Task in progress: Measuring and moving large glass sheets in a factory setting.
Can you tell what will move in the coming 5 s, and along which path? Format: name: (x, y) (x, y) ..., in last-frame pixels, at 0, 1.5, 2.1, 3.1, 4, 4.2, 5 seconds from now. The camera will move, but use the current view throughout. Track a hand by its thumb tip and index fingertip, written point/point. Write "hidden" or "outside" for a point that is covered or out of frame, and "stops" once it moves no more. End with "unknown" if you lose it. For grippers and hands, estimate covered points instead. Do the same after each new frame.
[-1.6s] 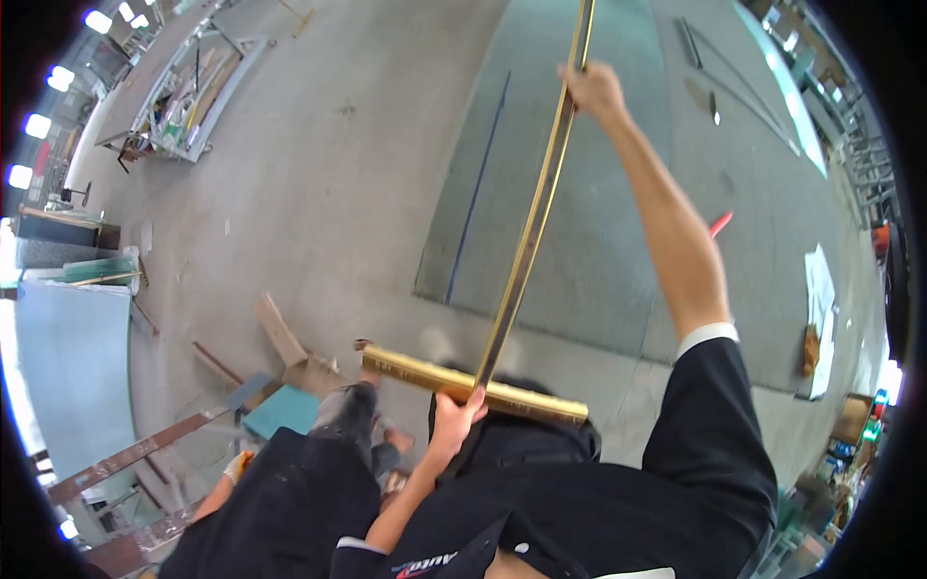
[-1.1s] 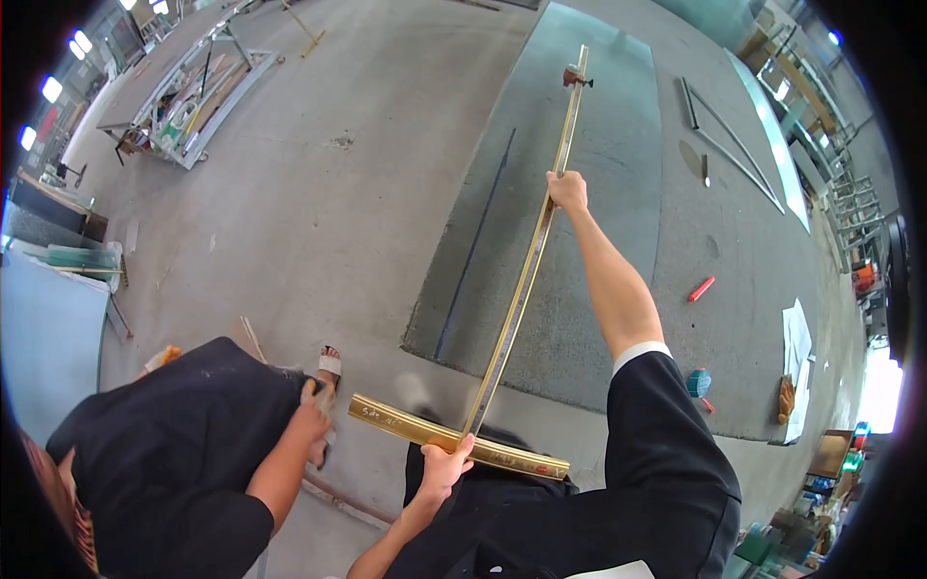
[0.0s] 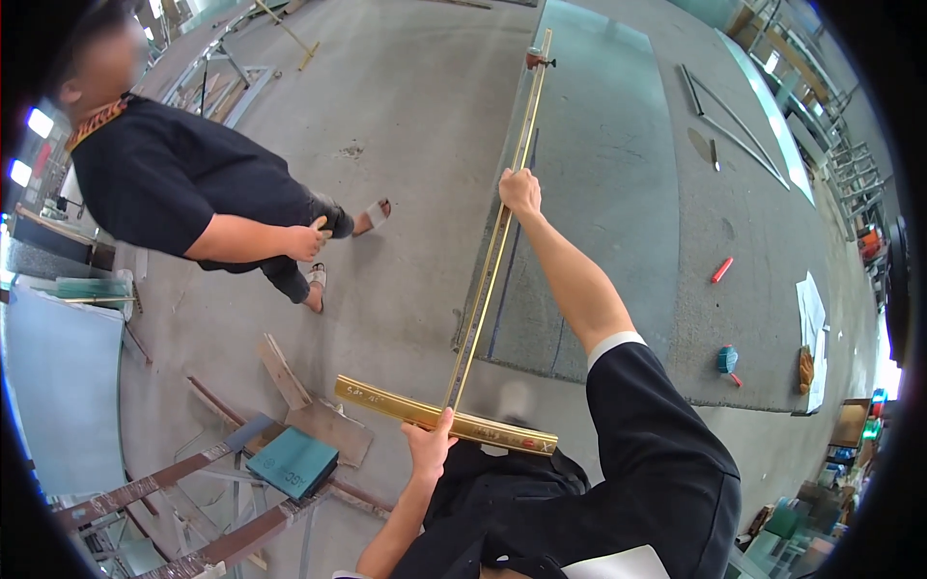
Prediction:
brass T-square glass cutter: (492, 261) (623, 311) (685, 333) (805, 393) (754, 404) (754, 400) (731, 426)
left hand: (449, 410)/(425, 416) (586, 447)/(563, 455) (655, 453)/(635, 459) (800, 461)/(797, 443) (761, 443)/(749, 444) (723, 457)/(709, 461) (788, 440)/(773, 439)
right hand: (508, 170)/(518, 180) (632, 215)/(634, 224) (689, 241)/(689, 248) (786, 420)/(788, 414) (745, 415)/(745, 409) (743, 412)/(742, 408) (733, 426)/(735, 421)

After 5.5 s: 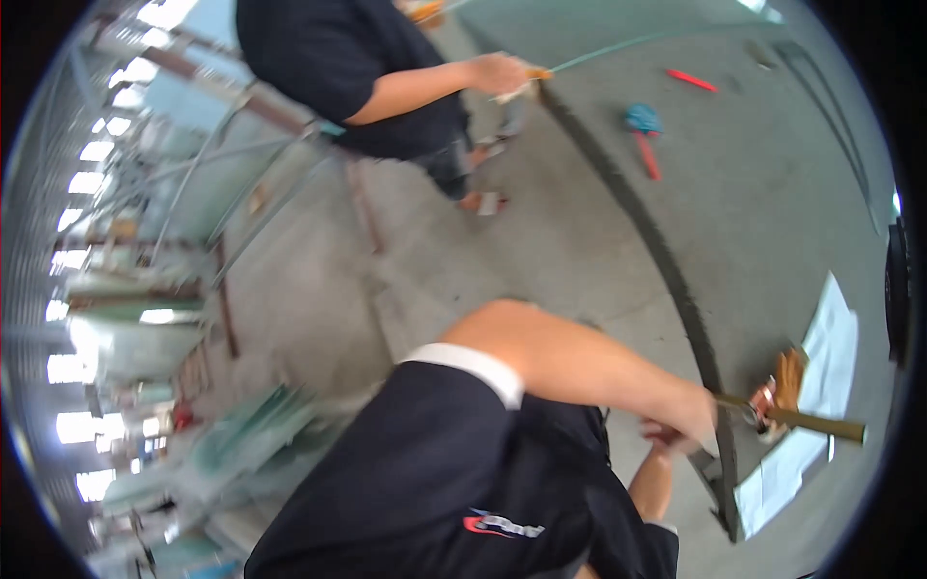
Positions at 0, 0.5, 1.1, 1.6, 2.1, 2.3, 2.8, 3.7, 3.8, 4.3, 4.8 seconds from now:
brass T-square glass cutter: (724, 402) (703, 373) (713, 388) (736, 470) (748, 507) (751, 507) (702, 466) (716, 444) (721, 439) (724, 440) (728, 430)
left hand: (656, 465)/(656, 446) (447, 303)/(443, 310) (585, 274)/(577, 269) (710, 477)/(725, 446) (710, 533)/(716, 514) (716, 535)/(721, 517) (595, 374)/(587, 349) (570, 303)/(558, 301) (573, 303)/(561, 306) (574, 299)/(563, 293) (583, 309)/(573, 306)
right hand: (662, 383)/(677, 389) (662, 370)/(679, 380) (736, 376)/(741, 383) (803, 510)/(789, 518) unknown

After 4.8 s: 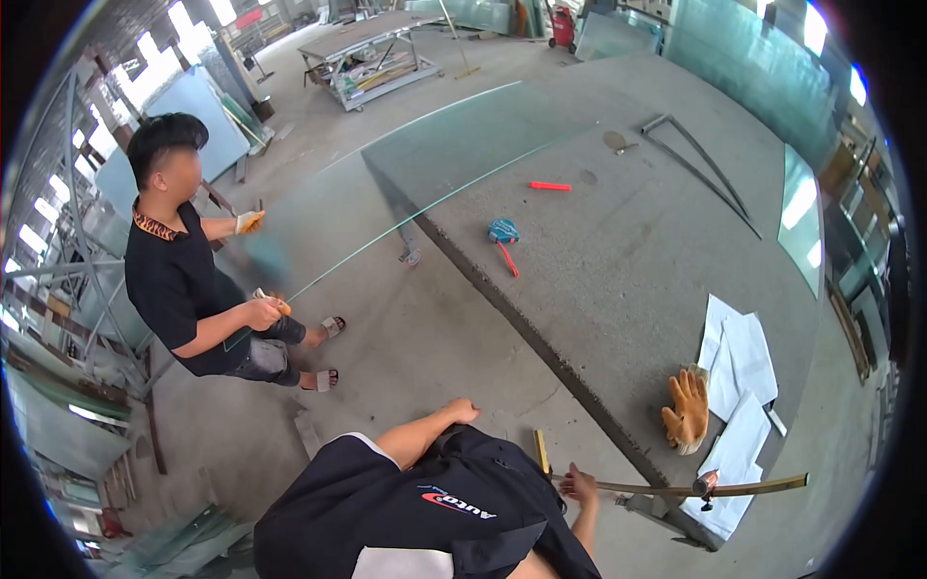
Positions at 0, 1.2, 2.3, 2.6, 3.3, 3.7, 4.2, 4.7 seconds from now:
blue tape measure with yellow blade: (503, 230) (503, 230) (503, 230) (515, 233) (490, 221) (478, 212) (541, 199) (562, 216)
left hand: (482, 412)/(474, 412) (470, 414)/(462, 412) (453, 369)/(450, 371) (469, 341)/(463, 348) (466, 215)/(471, 237) (467, 209)/(462, 217) (416, 181)/(415, 186) (447, 167)/(447, 168)
right hand: (572, 463)/(565, 477) (569, 466)/(563, 469) (528, 328)/(526, 336) (498, 230)/(529, 226) (491, 198)/(490, 208) (466, 215)/(464, 200) (548, 226)/(545, 215) (576, 261)/(574, 252)

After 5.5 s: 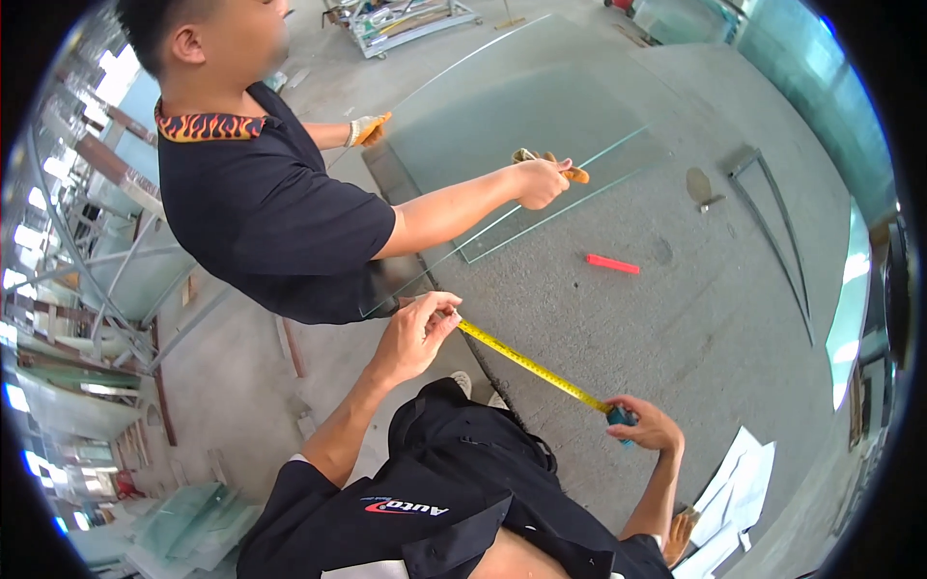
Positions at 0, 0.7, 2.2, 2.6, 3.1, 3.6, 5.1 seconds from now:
blue tape measure with yellow blade: (621, 421) (616, 413) (619, 439) (621, 430) (601, 443) (534, 458) (441, 484)
left hand: (457, 319)/(455, 308) (445, 326)/(442, 319) (476, 343)/(475, 317) (455, 339)/(457, 321) (438, 345)/(435, 323) (339, 346)/(349, 360) (360, 290)/(366, 290)
right hand: (606, 433)/(609, 407) (598, 425)/(600, 400) (616, 439)/(618, 413) (618, 436)/(622, 410) (585, 446)/(586, 421) (542, 473)/(540, 442) (453, 486)/(463, 470)

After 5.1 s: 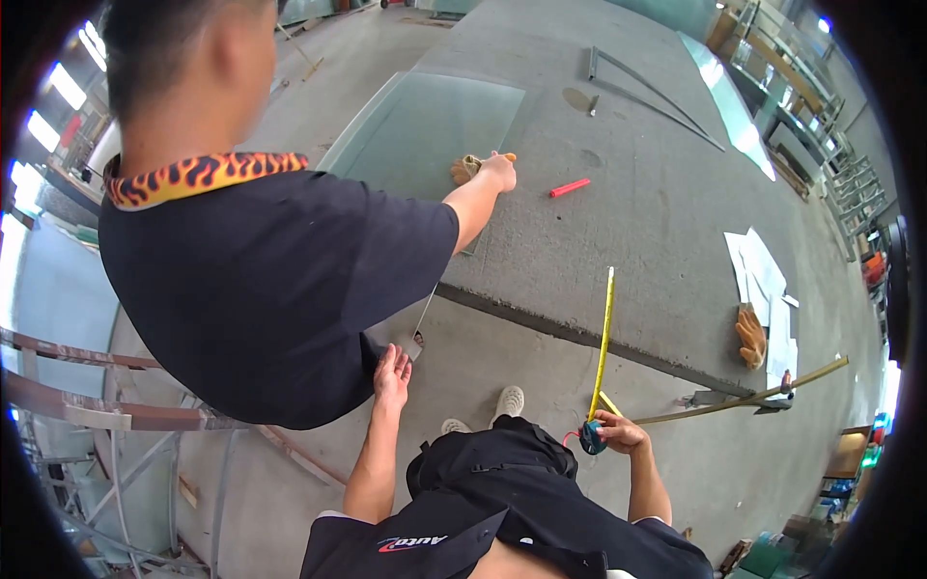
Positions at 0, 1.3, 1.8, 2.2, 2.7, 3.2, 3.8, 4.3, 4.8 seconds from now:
blue tape measure with yellow blade: (592, 436) (593, 392) (580, 399) (560, 381) (446, 418) (485, 471) (439, 351) (417, 354) (410, 403)
large rectangular glass sheet: (413, 152) (426, 210) (394, 199) (388, 224) stops
left hand: (389, 349)/(392, 347) (382, 349)/(382, 350) (393, 353)/(394, 357) (415, 381)/(414, 397) (395, 310)/(405, 330) (449, 214)/(445, 223) (400, 200)/(393, 178) (400, 205)/(396, 176) (402, 202)/(397, 171)
right hand: (598, 430)/(591, 416) (596, 389)/(583, 384) (587, 398)/(570, 391) (561, 368)/(541, 363) (446, 410)/(456, 384) (489, 450)/(488, 454) (444, 326)/(445, 334) (424, 330)/(437, 340) (407, 395)/(427, 400)

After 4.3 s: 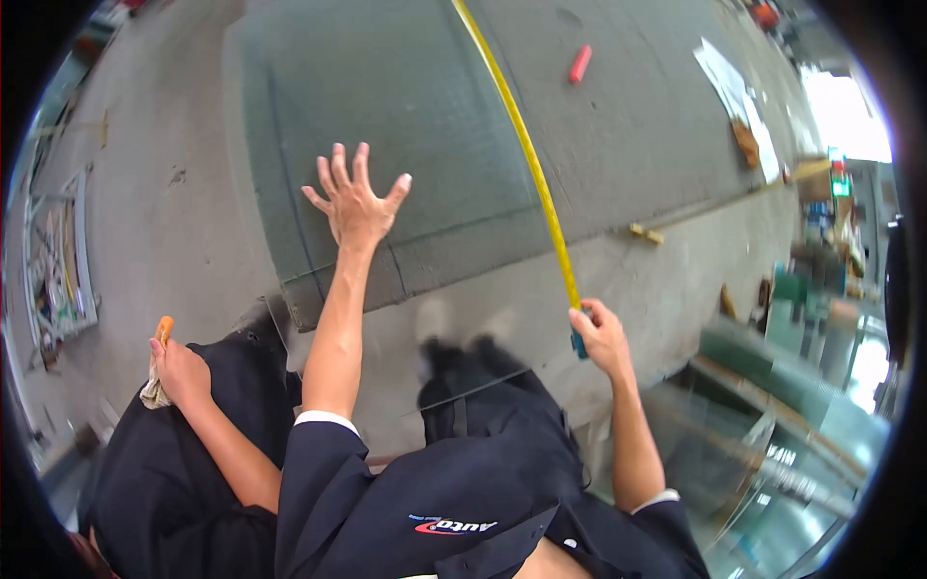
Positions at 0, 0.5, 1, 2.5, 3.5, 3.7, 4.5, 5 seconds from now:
blue tape measure with yellow blade: (581, 340) (596, 380) (587, 380) (460, 463) (387, 477) (373, 472) stops
left hand: (408, 182)/(366, 147) (415, 180)/(365, 140) (402, 173)/(356, 136) (266, 318)/(263, 307) (278, 314)/(290, 318) (265, 329)/(266, 330) (276, 320)/(277, 320) (269, 334)/(269, 335)
right hand: (572, 314)/(579, 310) (590, 377)/(603, 365) (578, 376)/(591, 367) (455, 450)/(458, 439) (375, 465)/(385, 451) (361, 463)/(377, 450) stops

